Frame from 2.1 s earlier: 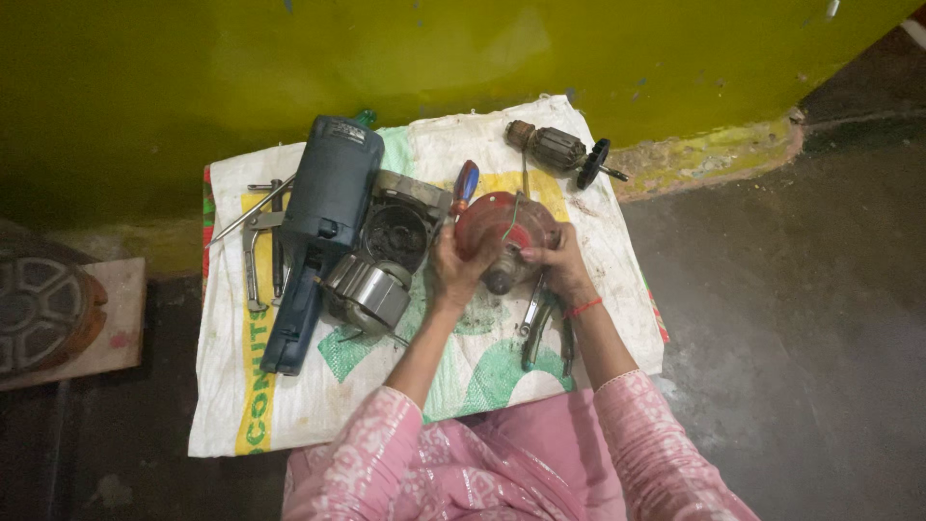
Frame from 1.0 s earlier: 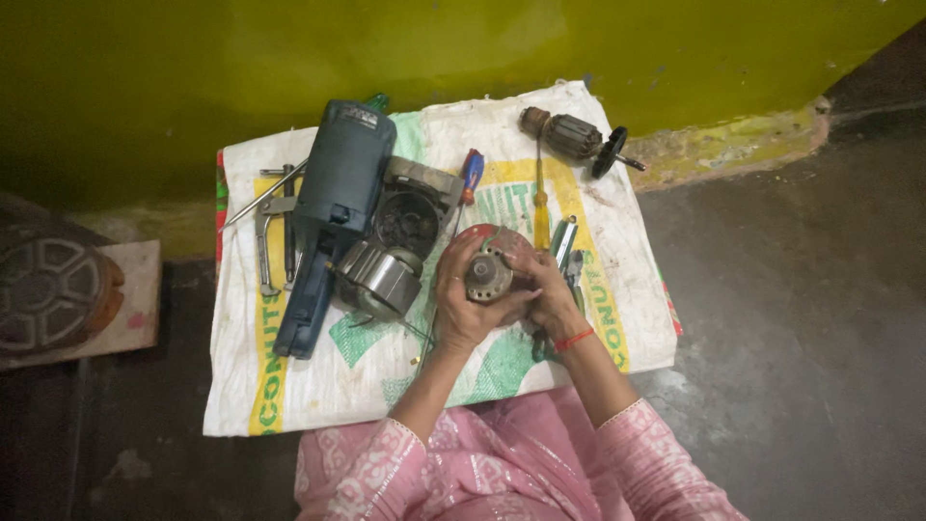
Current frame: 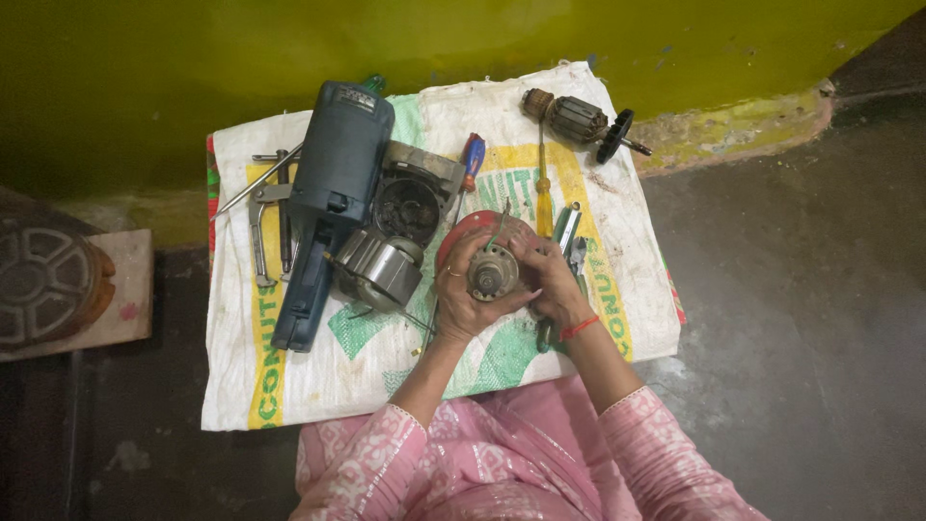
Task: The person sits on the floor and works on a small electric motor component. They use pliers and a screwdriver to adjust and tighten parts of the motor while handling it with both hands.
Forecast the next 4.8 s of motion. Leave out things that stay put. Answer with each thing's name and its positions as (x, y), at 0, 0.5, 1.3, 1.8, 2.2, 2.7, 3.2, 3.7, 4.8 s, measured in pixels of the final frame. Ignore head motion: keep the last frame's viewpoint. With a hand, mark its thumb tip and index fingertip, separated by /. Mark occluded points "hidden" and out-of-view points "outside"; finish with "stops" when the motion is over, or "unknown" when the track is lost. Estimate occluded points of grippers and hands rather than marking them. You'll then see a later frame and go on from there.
left hand: (530, 294)/(485, 237) (526, 274)/(474, 234) (494, 261)/(462, 233) (477, 264)/(483, 232) (482, 274)/(491, 230) (478, 267)/(487, 228) (475, 269)/(486, 231) (473, 266)/(486, 226) (456, 234)/(479, 224)
right hand: (514, 243)/(502, 237) (554, 232)/(523, 224) (537, 259)/(536, 254) (540, 278)/(537, 261) (535, 290)/(536, 274) (525, 286)/(519, 275) (527, 286)/(516, 270) (526, 281)/(521, 271) (522, 273)/(522, 275)

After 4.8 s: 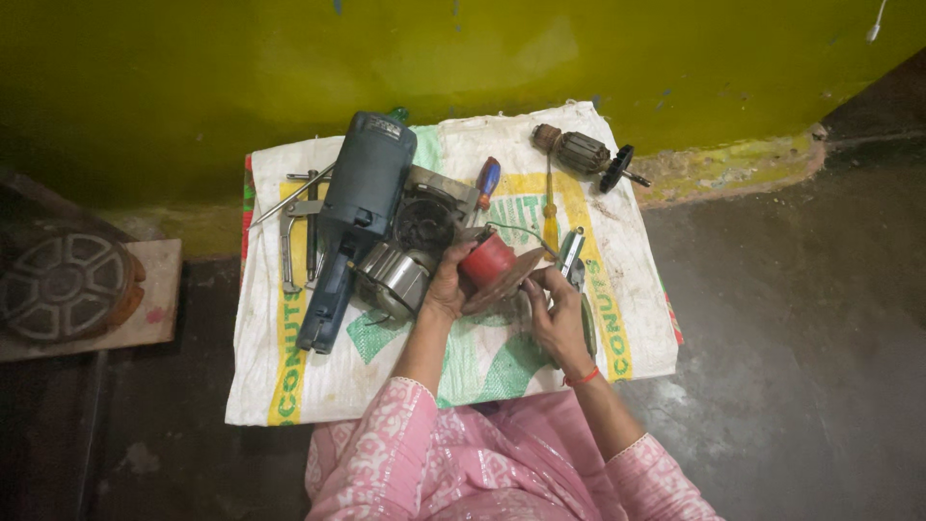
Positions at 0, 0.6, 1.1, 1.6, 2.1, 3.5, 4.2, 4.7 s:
left hand: (468, 245)/(490, 237) (480, 260)/(493, 234) (476, 257)/(496, 236) (475, 256)/(494, 234) (474, 253)/(492, 235) (492, 222)/(461, 216) (507, 226)/(468, 207) (493, 233)/(466, 206)
right hand: (529, 282)/(529, 284) (534, 284)/(520, 279) (527, 303)/(540, 271) (529, 302)/(521, 265) (533, 294)/(524, 272) (544, 292)/(520, 269) (483, 270)/(507, 244) (484, 264)/(509, 247)

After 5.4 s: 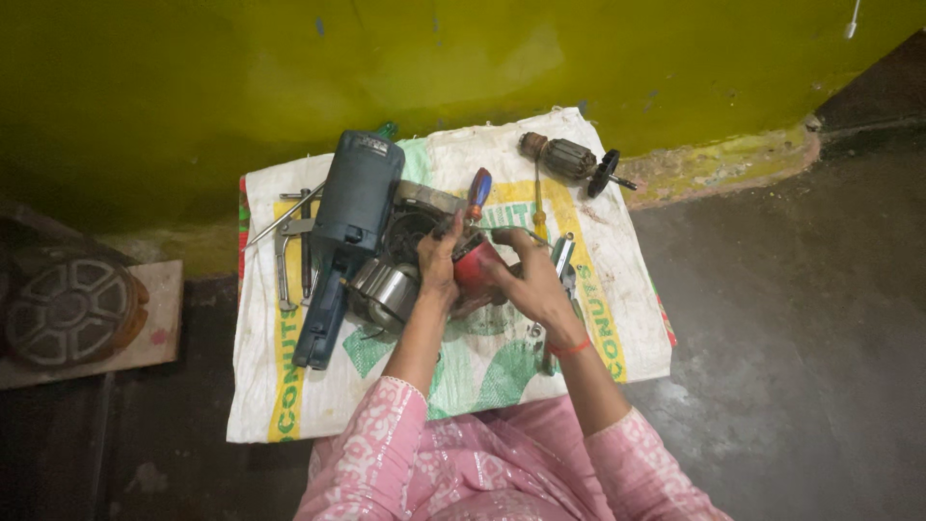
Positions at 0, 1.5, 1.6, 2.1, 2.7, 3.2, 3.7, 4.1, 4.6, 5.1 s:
left hand: (459, 219)/(466, 217) (457, 218)/(465, 218) (455, 217)/(464, 220) (453, 219)/(463, 220) (466, 231)/(464, 221) (466, 219)/(469, 242) (478, 229)/(482, 233) (475, 234)/(484, 236) (475, 234)/(488, 244) (477, 234)/(494, 249)
right hand: (490, 264)/(498, 242) (508, 302)/(511, 288) (512, 301)/(512, 290) (508, 297)/(511, 290) (517, 315)/(518, 304) (509, 315)/(516, 269) (510, 321)/(505, 283) (513, 314)/(517, 270) (510, 320)/(514, 283) (511, 318)/(517, 284)

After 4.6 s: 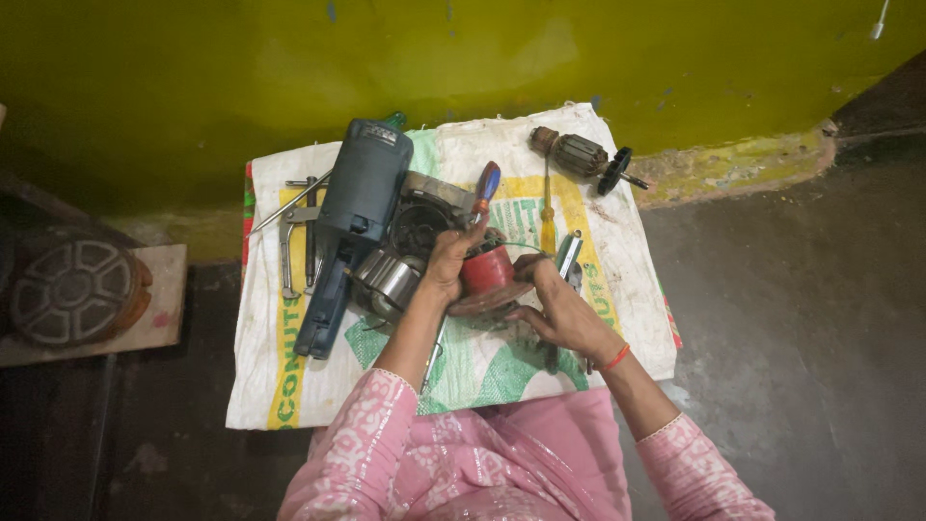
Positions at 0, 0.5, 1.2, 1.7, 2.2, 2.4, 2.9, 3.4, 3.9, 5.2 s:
left hand: (482, 224)/(495, 236) (484, 225)/(500, 240) (495, 237)/(500, 240) (489, 229)/(504, 240) (486, 240)/(492, 241) (481, 242)/(489, 240) (483, 244)/(489, 238) (479, 254)/(488, 240) (483, 247)/(488, 231) (494, 224)/(497, 229)

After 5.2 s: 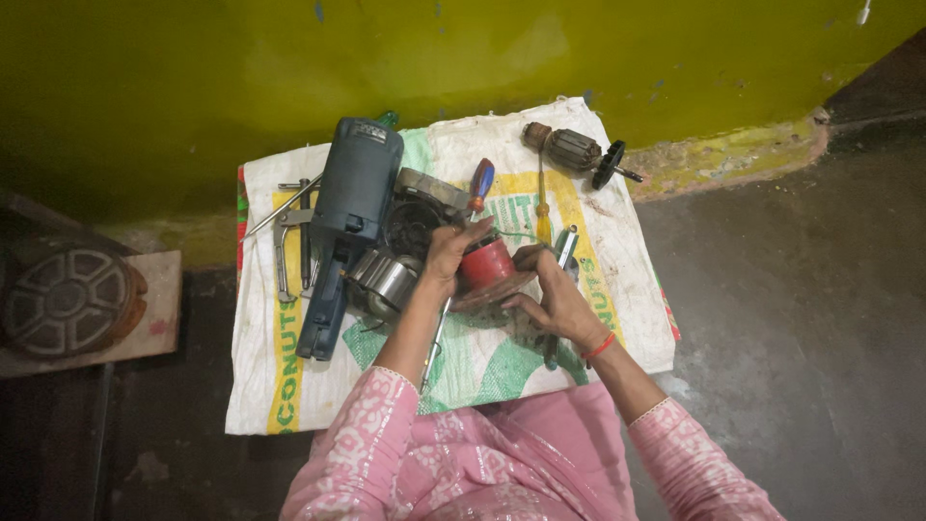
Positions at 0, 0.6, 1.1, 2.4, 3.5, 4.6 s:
left hand: (487, 223)/(491, 228) (493, 233)/(497, 227) (490, 222)/(491, 227) (508, 256)/(499, 232) (483, 257)/(505, 246) (518, 309)/(496, 254)
right hand: (512, 299)/(523, 265) (516, 299)/(525, 266) (515, 299)/(525, 263) (527, 283)/(518, 260) (506, 310)/(508, 251) (517, 320)/(549, 274)

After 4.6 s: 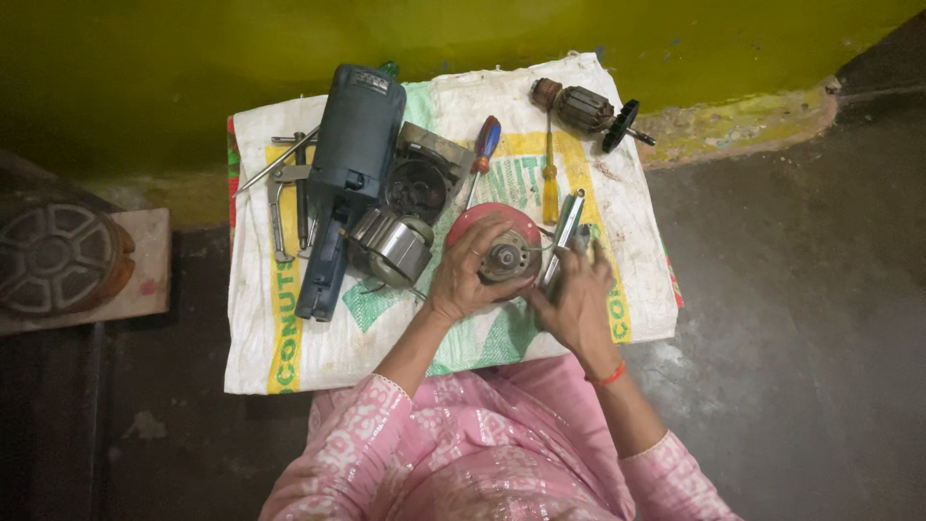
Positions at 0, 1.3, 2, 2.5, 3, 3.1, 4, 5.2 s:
green-handled pliers: (573, 275) (581, 267) (579, 260) (570, 260) (547, 270) (540, 273) (561, 240) (566, 247)
left hand: (528, 281)/(507, 223) (526, 270)/(497, 208) (529, 274)/(511, 211) (527, 276)/(512, 210) (526, 278)/(505, 204) (521, 273)/(499, 201) (522, 288)/(491, 225) (504, 270)/(473, 207)
right hand: (525, 292)/(559, 247) (575, 300)/(585, 247) (574, 289)/(579, 267) (566, 282)/(573, 268) (541, 284)/(547, 277) (532, 283)/(541, 277) (555, 252)/(571, 236) (500, 277)/(514, 232)

